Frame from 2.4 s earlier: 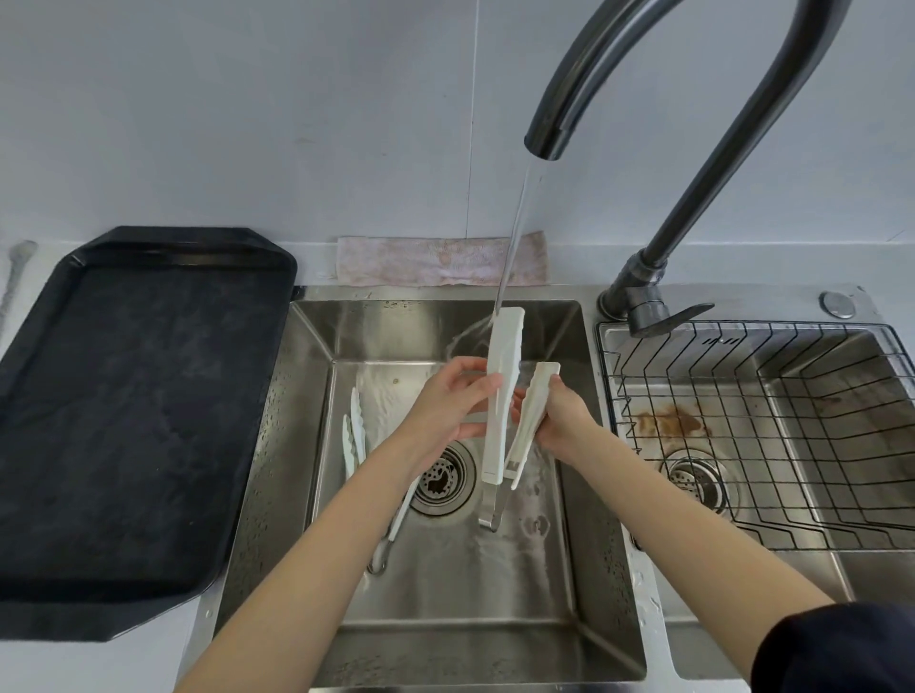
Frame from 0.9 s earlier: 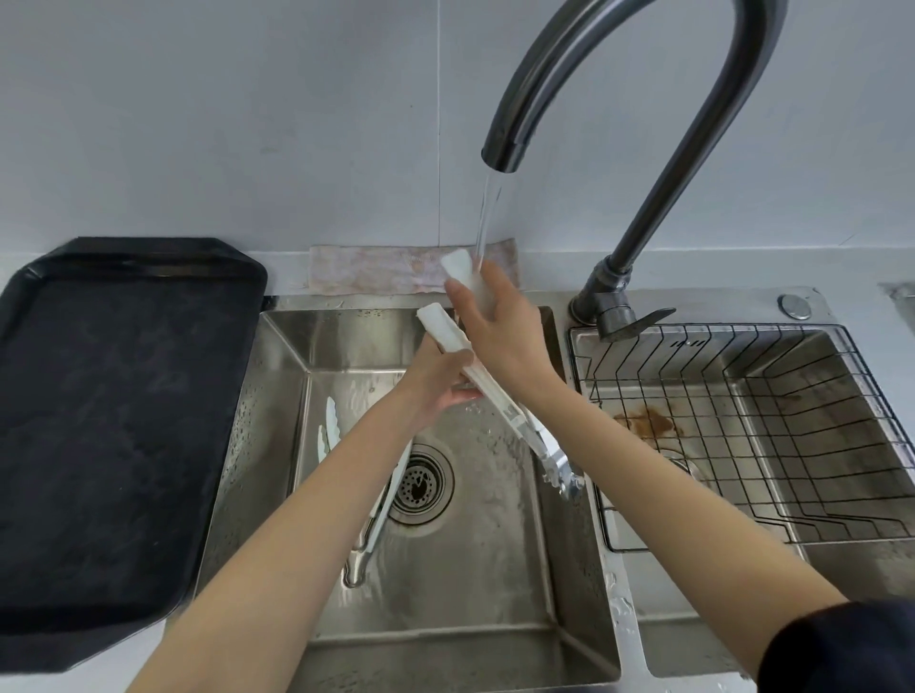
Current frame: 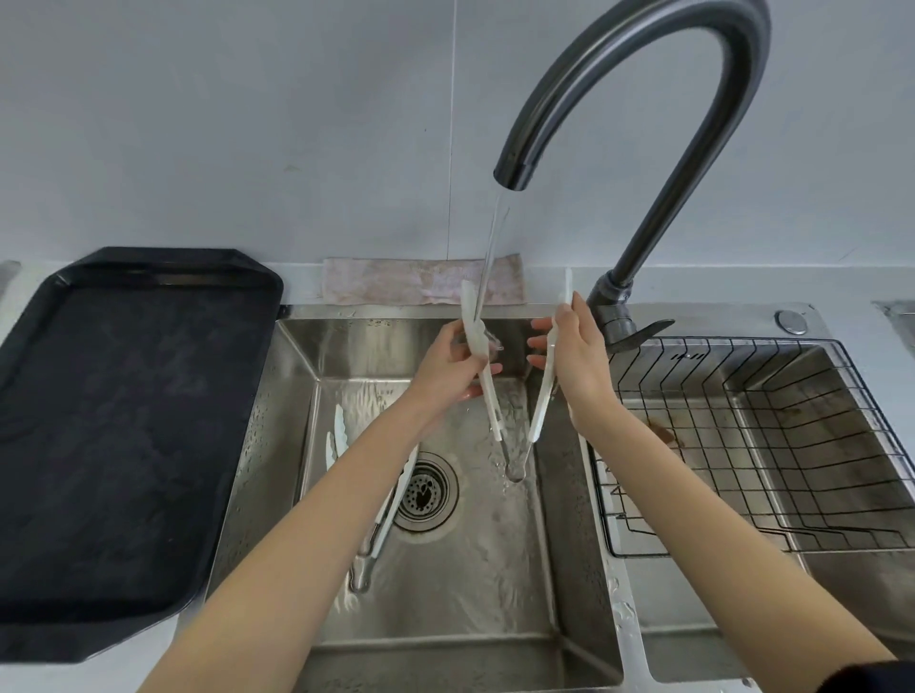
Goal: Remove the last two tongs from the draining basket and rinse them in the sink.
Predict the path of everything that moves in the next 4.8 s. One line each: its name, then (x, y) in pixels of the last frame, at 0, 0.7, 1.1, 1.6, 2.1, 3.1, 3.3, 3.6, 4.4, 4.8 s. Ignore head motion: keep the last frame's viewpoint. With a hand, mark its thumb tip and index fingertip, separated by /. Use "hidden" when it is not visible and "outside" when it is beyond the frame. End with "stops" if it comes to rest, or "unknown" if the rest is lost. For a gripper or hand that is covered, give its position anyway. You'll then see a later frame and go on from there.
white tongs: (515, 381) (388, 483) (372, 517) (365, 527) (364, 529) (425, 456) (441, 428) (441, 421) (474, 434) (493, 415)
two nested white tongs: (366, 500) (366, 500) (366, 500) (366, 500) (363, 484) (418, 412) (435, 390) (430, 374) (481, 390) (507, 378)
left hand: (483, 360)/(477, 324) (360, 464)/(346, 414) (330, 502)/(326, 458) (328, 512)/(316, 478) (359, 495)/(320, 478) (414, 429)/(398, 415) (430, 392)/(423, 397) (413, 377)/(417, 383) (473, 366)/(462, 343) (509, 305)/(502, 304)
right hand: (560, 307)/(547, 294) (433, 428)/(422, 422) (417, 476)/(415, 472) (403, 492)/(406, 485) (383, 488)/(421, 482) (438, 428)/(443, 411) (454, 406)/(458, 386) (448, 355)/(452, 355) (508, 378)/(508, 362) (533, 368)/(538, 353)

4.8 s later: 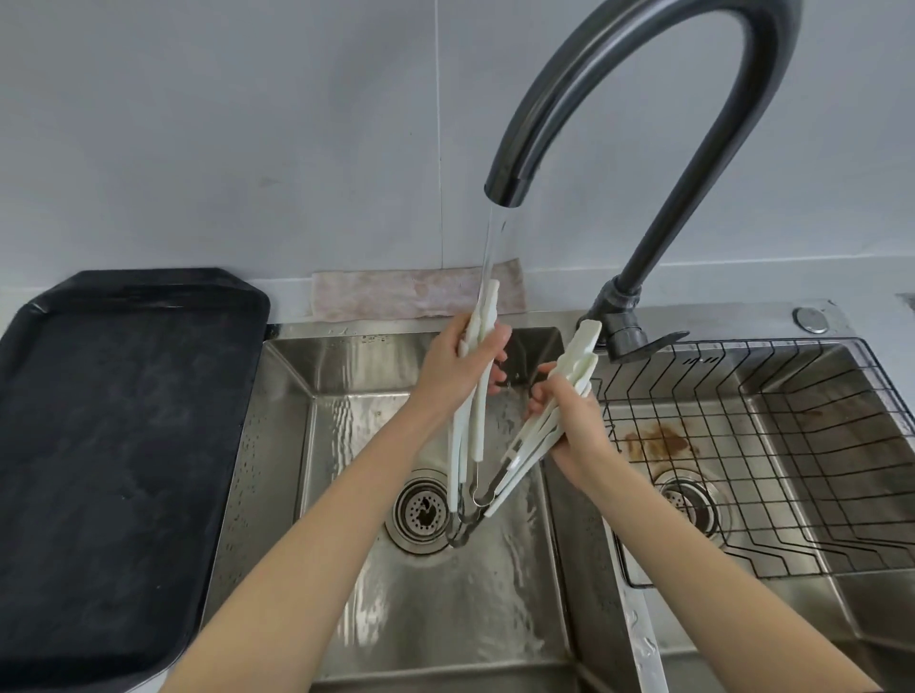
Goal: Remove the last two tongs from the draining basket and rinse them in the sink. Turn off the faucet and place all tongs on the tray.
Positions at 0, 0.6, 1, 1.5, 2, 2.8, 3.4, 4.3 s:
white tongs: (496, 440) (498, 438) (451, 436) (444, 439) (446, 447) (442, 483) (460, 501) (307, 475)
two nested white tongs: (509, 404) (492, 395) (441, 392) (433, 400) (435, 409) (431, 433) (465, 458) (291, 437)
left hand: (508, 322)/(501, 320) (446, 319)/(455, 344) (424, 371)/(422, 380) (411, 377)/(404, 385) (414, 378)/(403, 384) (418, 408)/(408, 411) (444, 455)/(438, 424) (267, 407)/(271, 390)
right hand: (537, 386)/(542, 370) (515, 356)/(520, 345) (444, 331)/(460, 329) (609, 379)/(597, 379) (670, 322)/(656, 309) (441, 420)/(470, 401) (477, 446)/(485, 431) (337, 415)/(339, 410)

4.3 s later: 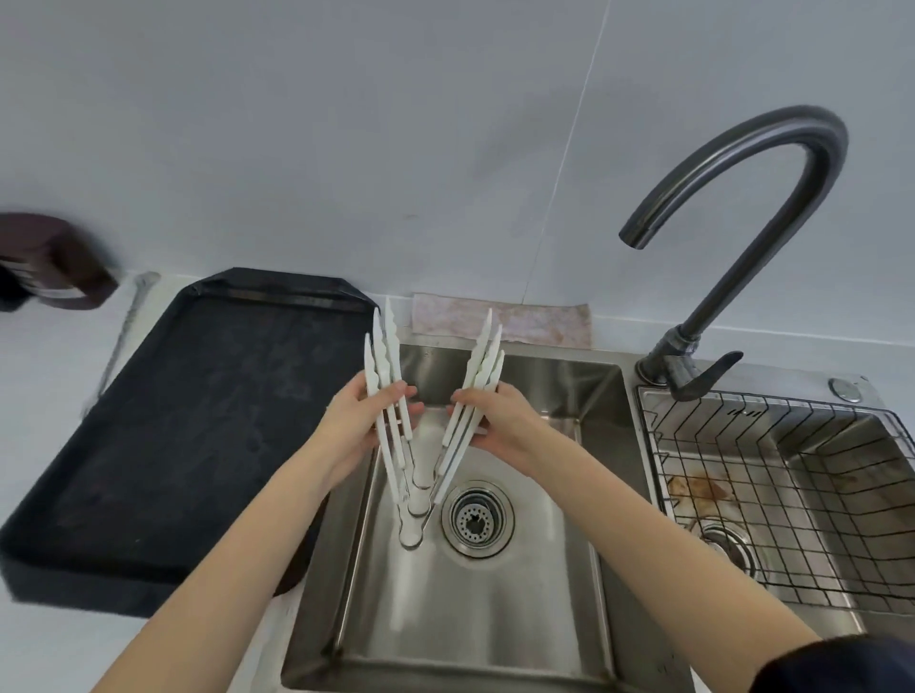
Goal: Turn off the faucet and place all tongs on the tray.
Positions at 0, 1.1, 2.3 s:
white tongs: (423, 443) (283, 423) (299, 396)
two nested white tongs: (427, 404) (289, 386) (301, 366)
left hand: (404, 382)/(404, 370) (266, 375)/(264, 368) (255, 379)/(270, 345)
right hand: (451, 399)/(455, 394) (323, 387)/(327, 395) (336, 389)/(329, 343)

